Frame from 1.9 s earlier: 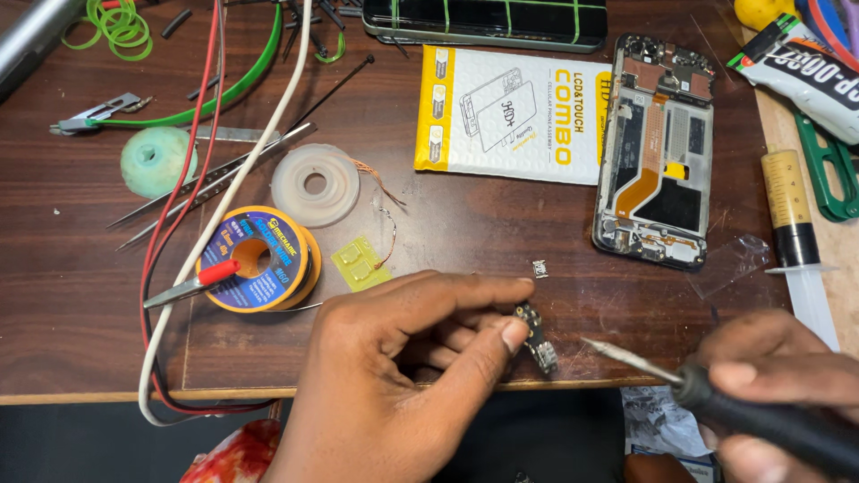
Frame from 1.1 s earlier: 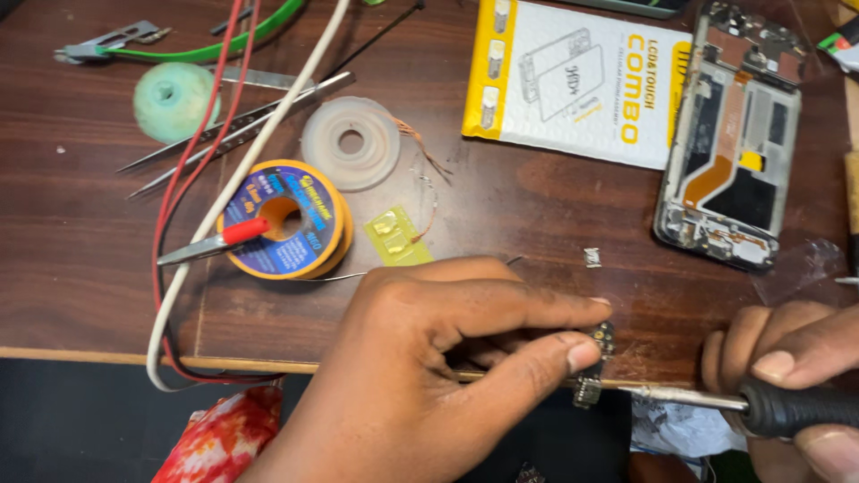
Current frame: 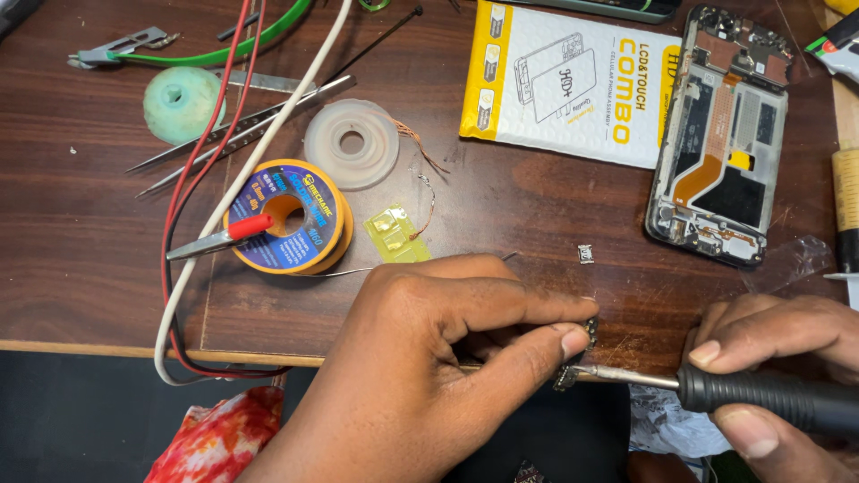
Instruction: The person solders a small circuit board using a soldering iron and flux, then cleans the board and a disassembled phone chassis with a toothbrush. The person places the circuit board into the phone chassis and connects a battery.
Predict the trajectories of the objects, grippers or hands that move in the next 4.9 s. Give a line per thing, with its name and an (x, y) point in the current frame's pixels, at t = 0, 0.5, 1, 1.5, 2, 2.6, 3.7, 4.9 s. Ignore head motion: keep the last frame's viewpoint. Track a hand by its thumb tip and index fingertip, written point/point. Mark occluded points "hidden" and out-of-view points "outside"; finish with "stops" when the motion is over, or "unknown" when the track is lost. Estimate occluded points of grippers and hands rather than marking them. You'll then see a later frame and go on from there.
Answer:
small circuit board: (577, 357) (581, 359) (589, 366) (591, 367) (571, 339) (590, 332) (610, 347) (599, 341)
black-handled soldering iron: (725, 390) (765, 383) (778, 387) (782, 394) (779, 390) (768, 383) (786, 395) (753, 420)
left hand: (570, 353)/(591, 308) (567, 353)/(587, 312) (576, 356)/(591, 313) (579, 351)/(596, 313) (517, 314)/(522, 300) (540, 352)/(543, 334) (560, 359)/(572, 308) (560, 364)/(578, 313)
right hand: (717, 400)/(718, 346) (799, 396)/(766, 340) (821, 388)/(796, 348) (838, 402)/(808, 351) (831, 396)/(787, 346) (824, 388)/(770, 335) (852, 365)/(805, 351) (759, 428)/(768, 371)

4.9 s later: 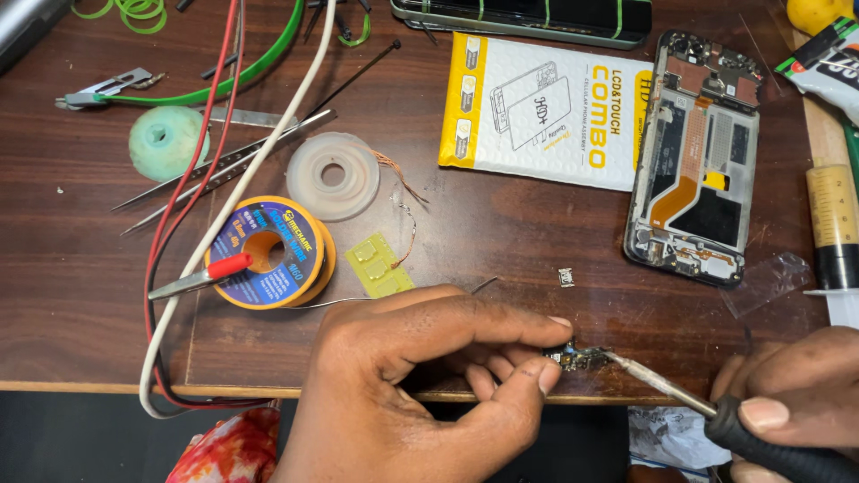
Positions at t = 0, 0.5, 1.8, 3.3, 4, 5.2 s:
small circuit board: (576, 357) (572, 355) (572, 355) (582, 360) (600, 380) hidden
black-handled soldering iron: (735, 428) (727, 429) (724, 441) (773, 447) (750, 374) (737, 381)
left hand: (539, 380)/(556, 330) (541, 375)/(554, 325) (537, 375)/(548, 325) (540, 373)/(532, 314) (530, 393)/(544, 378) (524, 385)/(559, 376)
right hand: (742, 436)/(748, 379) (726, 439)/(738, 382) (740, 468)/(722, 417) (776, 456)/(725, 407) (673, 379)/(706, 318) (631, 358)/(632, 297)

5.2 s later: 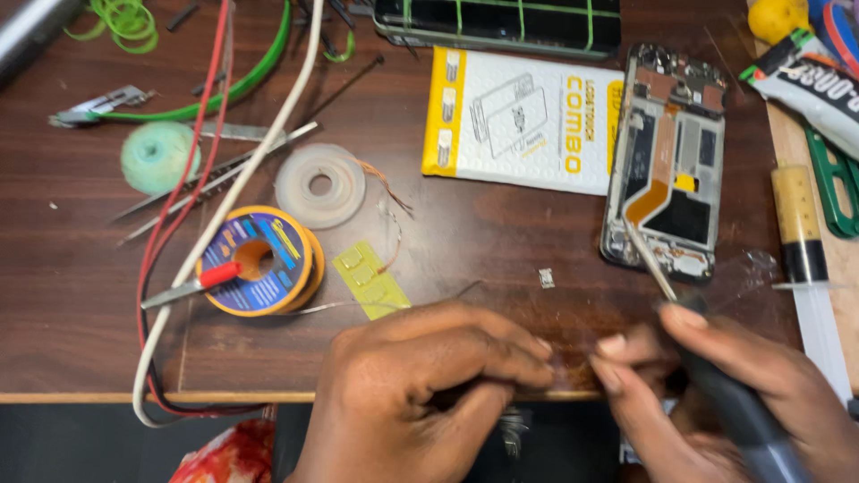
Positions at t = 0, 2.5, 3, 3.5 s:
small circuit board: hidden hidden (530, 424) (518, 376)
black-handled soldering iron: (711, 369) outside hidden hidden
left hand: (509, 377)/(541, 367) (475, 362)/(487, 335) (524, 460)/(528, 371) (507, 409)/(510, 320)
right hand: (614, 351)/(613, 293) outside unknown

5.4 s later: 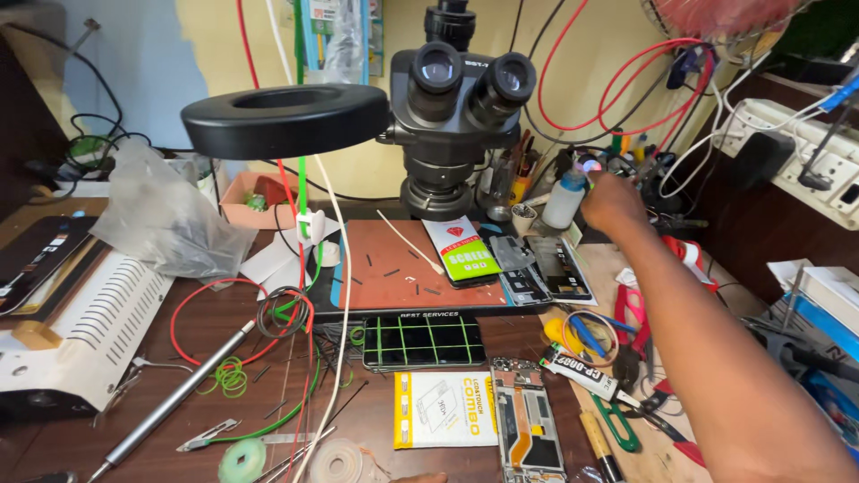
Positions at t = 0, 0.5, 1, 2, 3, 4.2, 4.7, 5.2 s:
purple and green toothbrush: (591, 180) (589, 184) (591, 179) outside outside (590, 183) (587, 186) (590, 202)
right hand: (590, 200)/(586, 177) (596, 199)/(579, 180) (586, 187)/(583, 161) outside outside (589, 190)/(583, 170) (589, 201)/(581, 179) (581, 216)/(581, 174)

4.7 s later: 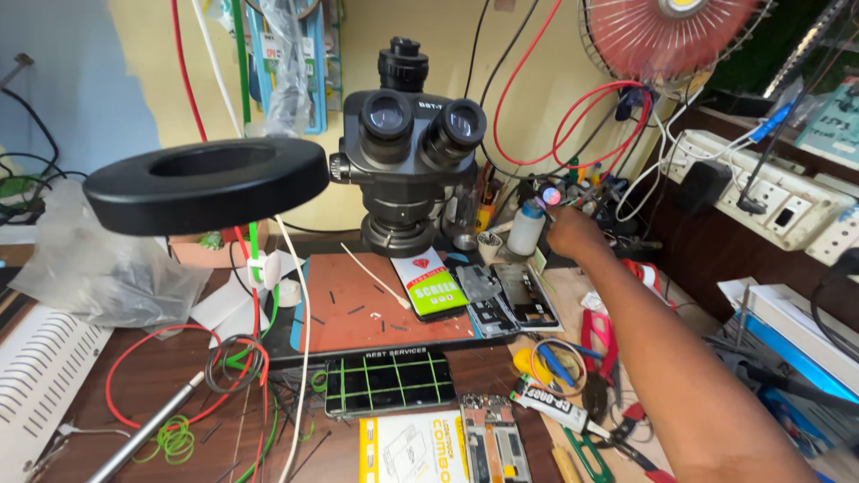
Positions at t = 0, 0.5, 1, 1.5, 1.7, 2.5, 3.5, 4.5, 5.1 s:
purple and green toothbrush: (548, 212) (552, 227) (557, 426) outside outside outside outside outside outside
right hand: (550, 227)/(542, 205) (544, 241)/(541, 200) (567, 471)/(555, 403) outside outside outside outside outside outside

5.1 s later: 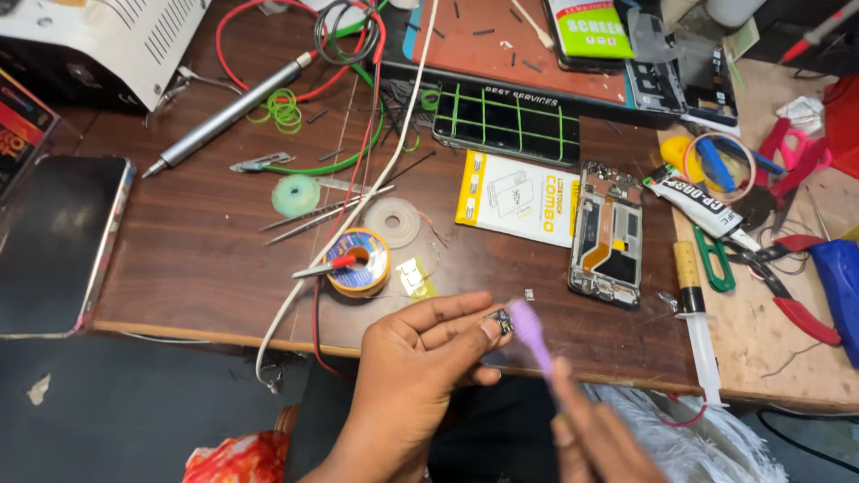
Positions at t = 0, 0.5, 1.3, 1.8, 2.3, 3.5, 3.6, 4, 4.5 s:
small circuit board: (501, 322) (502, 319) (502, 304) (554, 355) (529, 360) (484, 315) (472, 319) (465, 335) (472, 365)
purple and green toothbrush: (548, 369) (544, 371) (544, 381) (663, 334) (563, 382) (590, 380) (582, 395) (578, 399) (515, 394)
left hand: (489, 328)/(490, 301) (493, 324)/(493, 295) (482, 309)/(483, 278) (526, 364)/(527, 329) (521, 358)/(525, 336) (474, 320)/(482, 302) (461, 321)/(475, 311) (432, 270)/(506, 275) (416, 261)/(546, 271)
right hand: (571, 429)/(571, 378) (553, 409)/(559, 358) (563, 412)/(575, 349) (596, 387)/(590, 370) (593, 430)/(588, 374) (598, 430)/(598, 377) (591, 438)/(587, 384) (582, 445)/(577, 391) (544, 434)/(538, 385)

